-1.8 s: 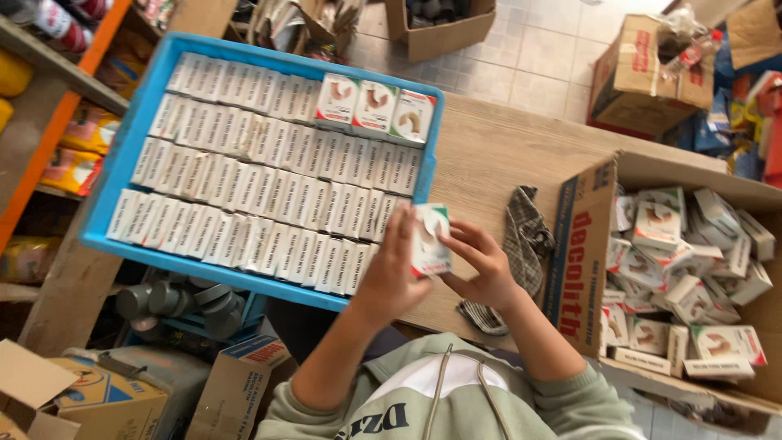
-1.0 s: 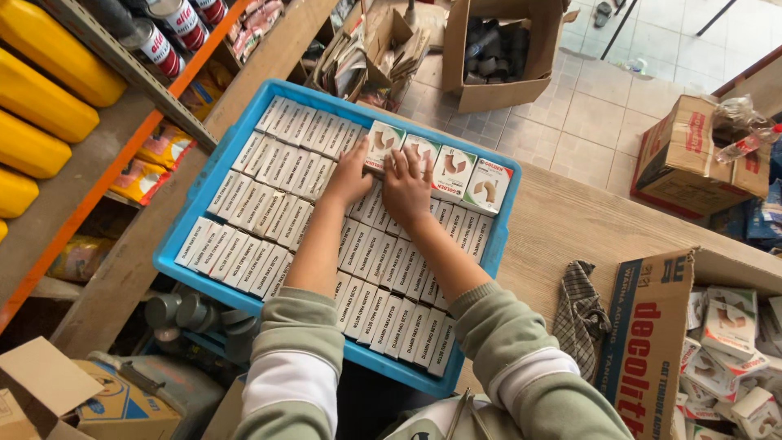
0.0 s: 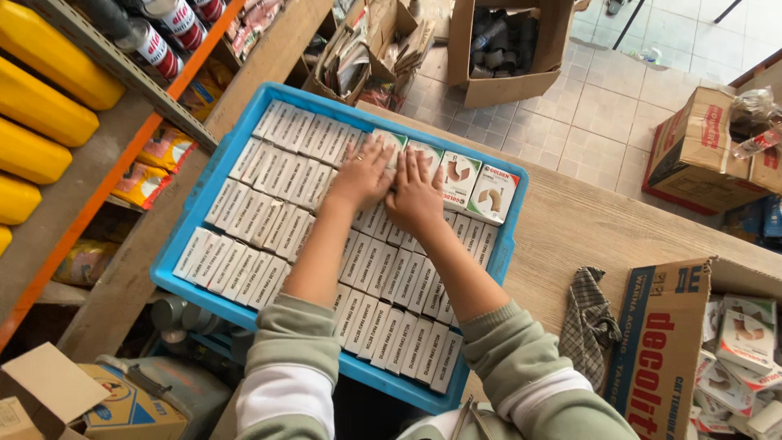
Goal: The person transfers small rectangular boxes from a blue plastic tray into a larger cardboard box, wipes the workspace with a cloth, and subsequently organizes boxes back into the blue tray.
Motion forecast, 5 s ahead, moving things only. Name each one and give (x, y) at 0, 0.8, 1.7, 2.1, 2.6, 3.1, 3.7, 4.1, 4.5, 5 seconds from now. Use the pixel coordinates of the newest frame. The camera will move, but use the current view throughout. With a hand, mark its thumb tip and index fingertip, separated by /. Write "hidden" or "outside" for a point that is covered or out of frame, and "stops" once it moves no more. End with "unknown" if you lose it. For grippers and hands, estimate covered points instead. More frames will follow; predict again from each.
small white Golden clip box: hidden hidden hidden hidden hidden hidden outside outside (729, 435) (506, 367)
gray checkered cloth: (590, 320) (590, 320) (590, 320) (590, 320) (590, 320) (590, 320) (590, 320) (590, 320) (590, 320) (574, 335)
left hand: (392, 176)/(395, 147) (408, 178)/(406, 148) (425, 180)/(412, 146) (445, 179)/(438, 143) (651, 379)/(692, 371) (661, 437)/(673, 417) outside/(703, 434) outside outside/(764, 407) (495, 391)/(504, 339)
right hand: (390, 196)/(399, 156) (408, 188)/(405, 158) (435, 198)/(430, 168) (449, 210)/(456, 172) (688, 410)/(711, 382) outside outside outside/(752, 433) (750, 425)/(747, 401) (519, 423)/(515, 393)

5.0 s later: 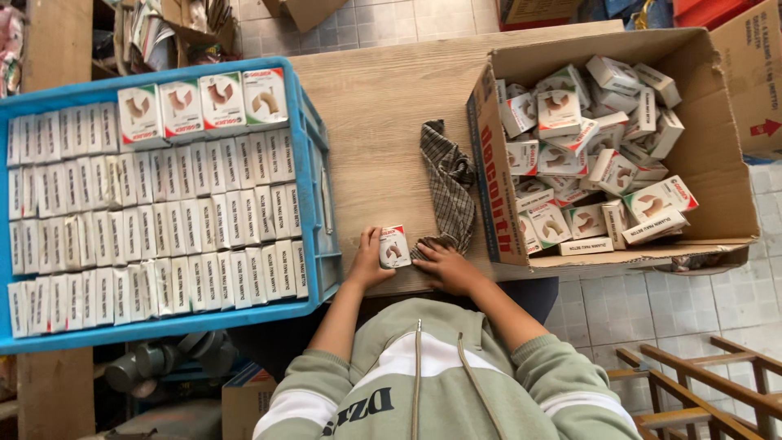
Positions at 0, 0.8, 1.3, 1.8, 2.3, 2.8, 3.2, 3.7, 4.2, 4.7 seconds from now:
gray checkered cloth: (448, 189) (445, 186) (443, 181) (444, 180) (445, 175) (444, 171) (446, 169) (442, 173) stops
right hand: (428, 285)/(414, 263) (404, 300)/(389, 260) (406, 289)/(387, 263) (404, 283)/(392, 254) (407, 272)/(396, 241) (400, 266)/(394, 235) (449, 241)/(430, 227) (408, 257)/(381, 237) (400, 256)/(376, 240) (426, 244)/(403, 233)

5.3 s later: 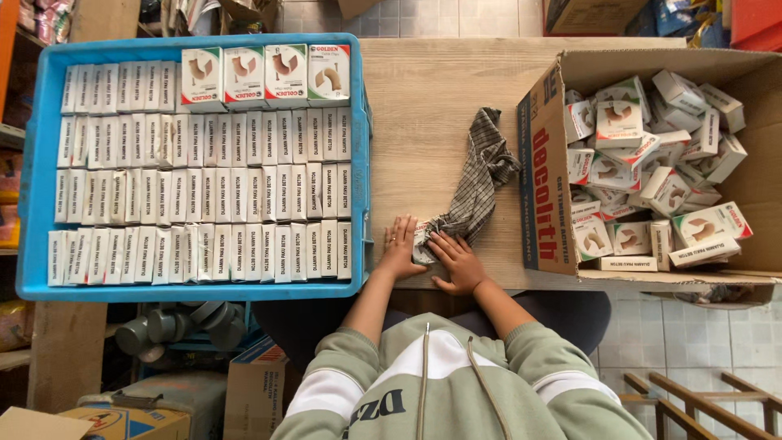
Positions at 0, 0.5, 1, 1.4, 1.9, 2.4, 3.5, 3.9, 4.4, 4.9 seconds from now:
gray checkered cloth: (479, 177) (478, 171) (479, 168) (480, 168) (477, 169) (477, 169) (475, 167) stops
right hand: (431, 280)/(425, 241) (422, 272)/(423, 231) (425, 260)/(429, 228) (423, 261)/(428, 228) (423, 264)/(421, 233) (410, 259)/(411, 227) (420, 256)/(414, 231) (424, 247)/(421, 219) (431, 246)/(425, 218) (436, 244)/(425, 222)

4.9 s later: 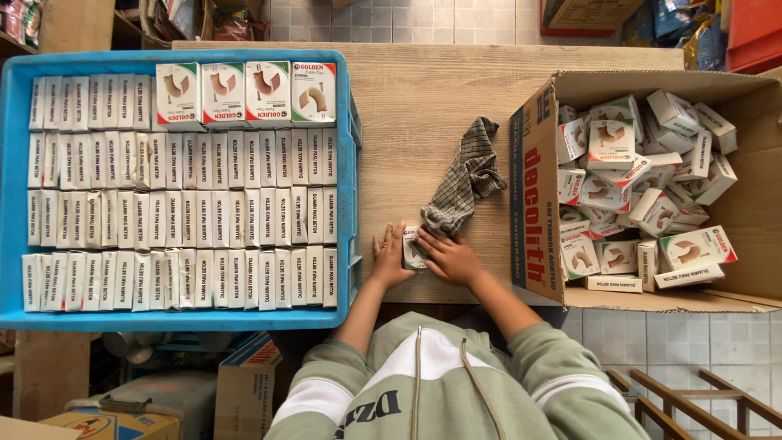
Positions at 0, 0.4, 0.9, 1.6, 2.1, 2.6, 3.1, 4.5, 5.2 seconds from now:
small white Golden clip box: (414, 248) (415, 247) (419, 242) (416, 244) (419, 242) (408, 246) (404, 245) (422, 237) (426, 229)
left hand: (415, 275)/(404, 223) (414, 274)/(405, 224) (425, 268)/(419, 215) (425, 265)/(415, 219) (421, 274)/(413, 210) (413, 266)/(404, 220) (406, 268)/(399, 221) (429, 260)/(416, 207) (447, 242)/(394, 206)
right hand: (425, 262)/(414, 239) (441, 277)/(421, 267) (423, 264)/(416, 237) (414, 256)/(409, 233) (465, 256)/(452, 241) (406, 259)/(406, 224) (399, 266)/(393, 237) (439, 256)/(415, 220) (434, 266)/(440, 226)

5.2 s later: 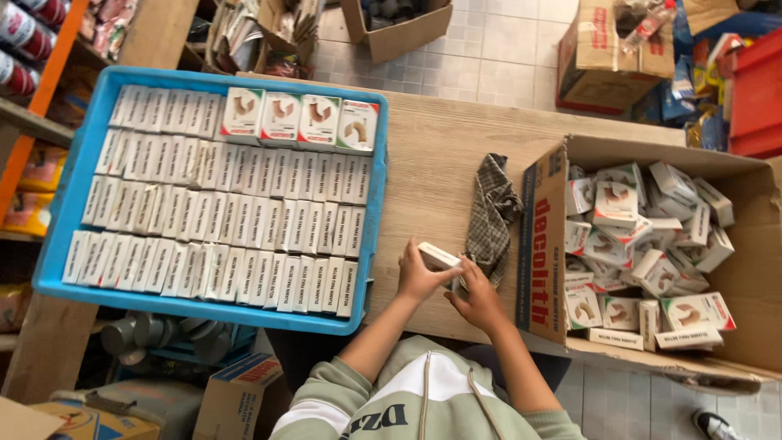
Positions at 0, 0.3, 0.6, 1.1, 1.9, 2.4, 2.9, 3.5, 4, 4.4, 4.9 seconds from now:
small white Golden clip box: (441, 259) (436, 234) (311, 214) (183, 140) (206, 109) stops
small white Golden clip box: (607, 249) (607, 249) (607, 249) (607, 249) (607, 249) (607, 249) (607, 249) (607, 249) (606, 252) (613, 266) (479, 251)
left hand: (461, 272)/(414, 235) (458, 268)/(400, 210) (335, 242)/(281, 197) (193, 176)/(156, 116) (205, 130)/(183, 103) (208, 128)/(186, 102) (300, 140)/(274, 91) (576, 264)/(600, 248) (582, 253)/(586, 237) (593, 288)/(603, 249) (474, 281)/(476, 224)
right hand: (444, 295)/(454, 259) (431, 264)/(474, 219) (307, 247)/(302, 217) (206, 167)/(185, 144) (223, 146)/(213, 113) (212, 140)/(206, 110) (345, 212)/(337, 184) (590, 298)/(620, 274) (618, 261)/(634, 252) (604, 280)/(632, 264) (487, 285)/(494, 222)

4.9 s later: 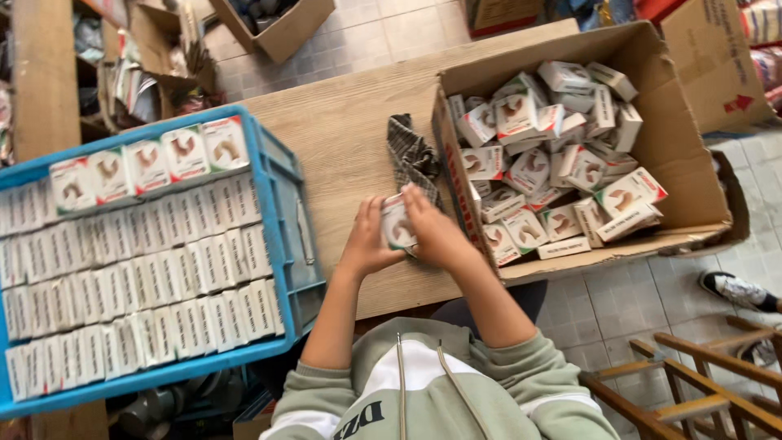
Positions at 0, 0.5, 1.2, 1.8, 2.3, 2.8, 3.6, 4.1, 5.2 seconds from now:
small white Golden clip box: (398, 224) (375, 257) (372, 259) (370, 260) (368, 260) (364, 260) (364, 260) (366, 260) (371, 237)
gray checkered cloth: (411, 159) (409, 179) (401, 185) (400, 186) (399, 185) (397, 187) (397, 187) (400, 186) (401, 180)
left hand: (404, 254)/(386, 199) (381, 283)/(364, 237) (381, 285)/(364, 238) (383, 285)/(364, 236) (381, 284)/(362, 235) (379, 284)/(361, 236) (378, 283)/(361, 236) (378, 283)/(361, 236) (379, 267)/(371, 222)
right hand: (422, 252)/(405, 190) (399, 255)/(385, 244) (401, 283)/(375, 246) (392, 276)/(365, 248) (386, 275)/(363, 248) (372, 275)/(357, 250) (377, 279)/(357, 260) (383, 280)/(361, 258) (388, 268)/(369, 249)

